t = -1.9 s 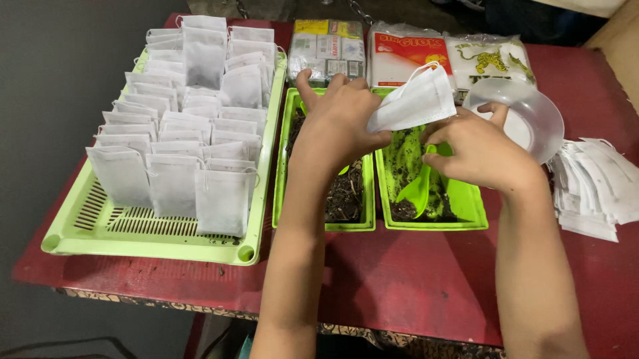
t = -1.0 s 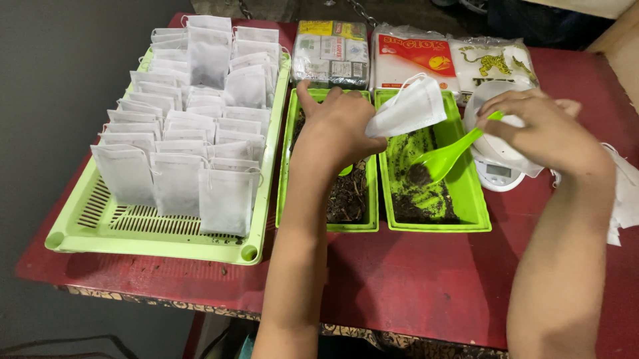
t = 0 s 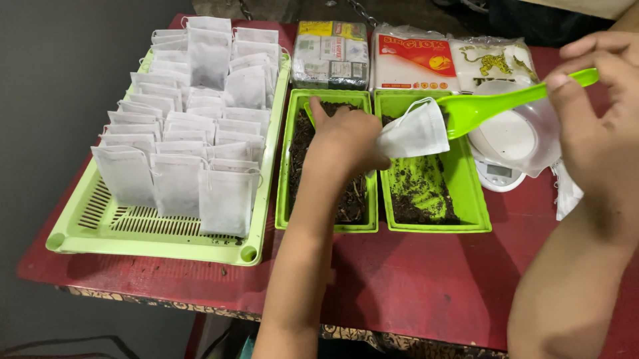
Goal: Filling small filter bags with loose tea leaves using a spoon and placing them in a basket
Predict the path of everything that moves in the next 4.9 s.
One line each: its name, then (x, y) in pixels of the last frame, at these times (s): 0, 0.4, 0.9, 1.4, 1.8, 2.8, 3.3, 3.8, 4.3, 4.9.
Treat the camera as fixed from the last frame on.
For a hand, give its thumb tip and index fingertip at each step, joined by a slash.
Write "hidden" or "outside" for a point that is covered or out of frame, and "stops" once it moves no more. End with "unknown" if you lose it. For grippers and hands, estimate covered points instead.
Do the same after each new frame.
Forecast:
green plastic spoon: (504, 102) (475, 88) (443, 142) (426, 170) (430, 179) (432, 184) stops
white drawstring filter bag: (415, 133) (411, 122) (396, 106) (401, 107) (402, 108) (437, 108) (447, 92) (469, 90) (458, 77) (462, 79)
left hand: (383, 164)/(366, 151) (407, 165)/(380, 164) (396, 141)/(360, 134) (397, 141)/(362, 135) (398, 142)/(366, 142) (423, 159)/(406, 112) (428, 128)/(420, 113) (414, 121)/(397, 132) (432, 124)/(418, 107) (421, 132)/(408, 135)
right hand: (560, 74)/(554, 76) (531, 85)/(526, 75) unknown

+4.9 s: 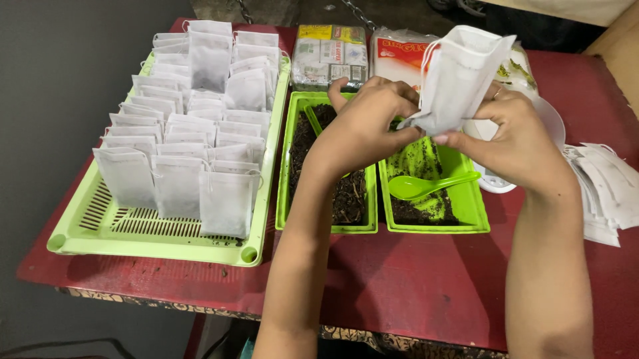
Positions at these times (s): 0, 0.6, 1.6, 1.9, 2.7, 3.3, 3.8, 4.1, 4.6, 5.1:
white drawstring filter bag: (459, 82) (452, 95) (445, 97) (454, 94) (457, 98) (465, 115) (457, 122) (438, 131) (437, 129) (441, 106)
left hand: (420, 134)/(406, 137) (431, 143)/(399, 129) (429, 150)/(405, 121) (438, 140)/(412, 124) (443, 129)/(412, 137) (437, 140)/(410, 152) (458, 121)/(447, 100) (436, 108)/(431, 104) (449, 110)/(418, 92) (453, 108)/(415, 85)
right hand: (434, 139)/(434, 123) (447, 122)/(447, 116) (451, 116)/(453, 110) (445, 122)/(451, 118) (451, 120)/(456, 110) (472, 107)/(476, 94) (447, 116)/(453, 105) (485, 101)/(453, 95) (454, 106)/(459, 98) (466, 88)/(473, 82)

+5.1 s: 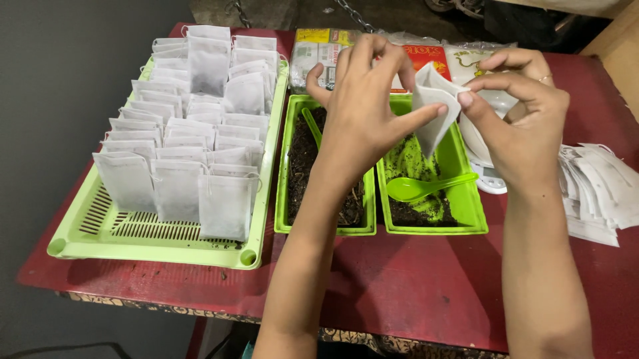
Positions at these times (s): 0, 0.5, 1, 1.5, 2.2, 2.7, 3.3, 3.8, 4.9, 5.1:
green plastic spoon: (428, 186) (428, 186) (428, 186) (428, 186) (427, 186) (424, 159) (412, 192) (442, 166) (474, 89) (501, 73)
white drawstring filter bag: (435, 108) (432, 118) (427, 132) (436, 131) (409, 117) (408, 119) (408, 121) (400, 127) (404, 135) (390, 120)
left hand: (447, 110)/(410, 87) (429, 97)/(424, 96) (429, 115)/(428, 106) (421, 164)/(414, 145) (390, 150)/(370, 139) (391, 150)/(371, 140) (387, 154)/(368, 140) (374, 159)/(359, 158) (404, 166)/(397, 155) (395, 151)/(371, 147)
right hand: (460, 90)/(467, 84) (462, 93)/(469, 88) (447, 107)/(458, 106) (469, 114)/(475, 98) (452, 189)/(447, 184) (435, 152)/(467, 153) (413, 189)/(416, 183) (456, 152)/(465, 151) (517, 93)/(524, 83) (542, 73)/(544, 75)

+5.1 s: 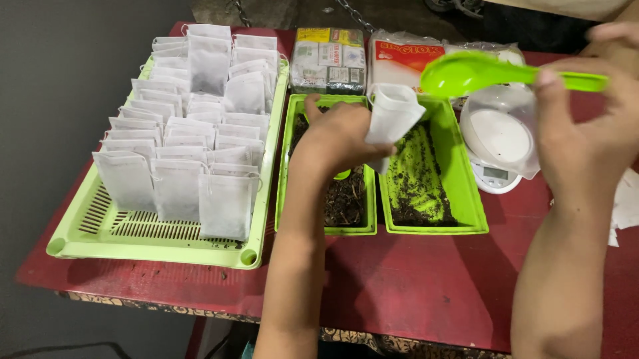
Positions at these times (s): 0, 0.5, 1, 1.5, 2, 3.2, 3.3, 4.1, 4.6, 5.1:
green plastic spoon: (504, 74) (419, 169) (429, 190) stops
white drawstring filter bag: (391, 120) (383, 113) (389, 118) (431, 129) (445, 99) (457, 67) (455, 68) (458, 93) (437, 96) (445, 89)
left hand: (396, 151)/(372, 146) (384, 142)/(356, 136) (386, 147)/(359, 144) (426, 174)/(413, 149) (435, 133)/(412, 127) (429, 119)/(419, 111) (436, 121)/(418, 115) (430, 113)/(420, 112) (406, 106)/(395, 104) (415, 91)/(408, 100)
right hand: (544, 74)/(546, 75) (427, 154)/(447, 159) (478, 159)/(485, 186) (436, 141)/(444, 142) (464, 104)/(462, 95) (453, 105)/(451, 95) (450, 105)/(450, 105) (446, 109)/(452, 96) (441, 107)/(444, 101) (461, 95)/(466, 91)

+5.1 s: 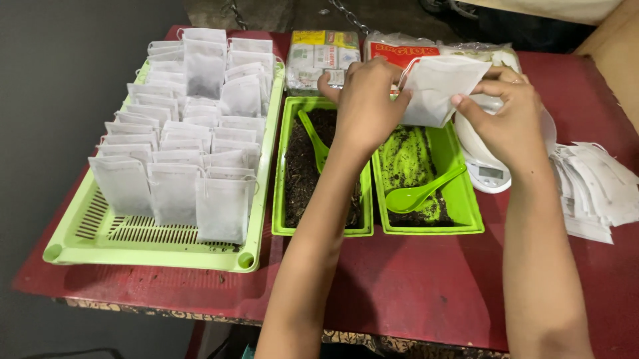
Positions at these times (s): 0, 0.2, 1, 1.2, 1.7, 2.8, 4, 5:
white drawstring filter bag: (439, 91) (475, 76) (530, 97) (527, 101) (515, 99) (513, 100) (289, 39) (202, 73)
left hand: (409, 93)/(403, 102) (443, 79)/(436, 87) (507, 98)/(504, 97) (504, 100)/(502, 94) (497, 86)/(487, 77) (502, 91)/(497, 87) (261, 33)/(259, 32) (178, 79)/(181, 83)
right hand: (456, 97)/(460, 92) (493, 85)/(499, 83) (550, 106)/(551, 103) (545, 112)/(547, 109) (547, 106)/(555, 96) (543, 103)/(547, 97) (308, 41)/(310, 39) (223, 83)/(215, 81)

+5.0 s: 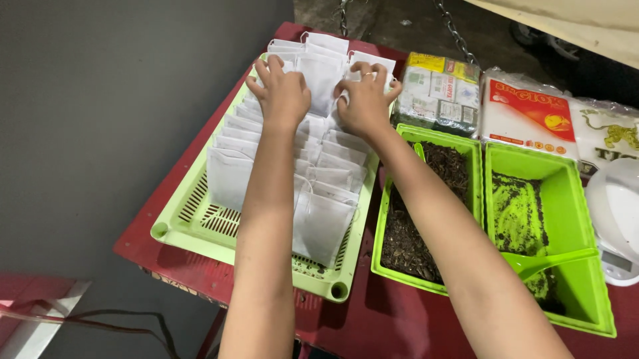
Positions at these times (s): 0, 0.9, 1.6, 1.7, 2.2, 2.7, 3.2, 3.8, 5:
white drawstring filter bag: hidden hidden hidden hidden outside outside outside outside (615, 207)
left hand: (298, 86)/(299, 90) (428, 105)/(433, 105) outside outside outside outside outside outside (614, 193)/(591, 185)
right hand: (345, 101)/(336, 96) (453, 117)/(439, 110) outside outside outside outside outside outside outside

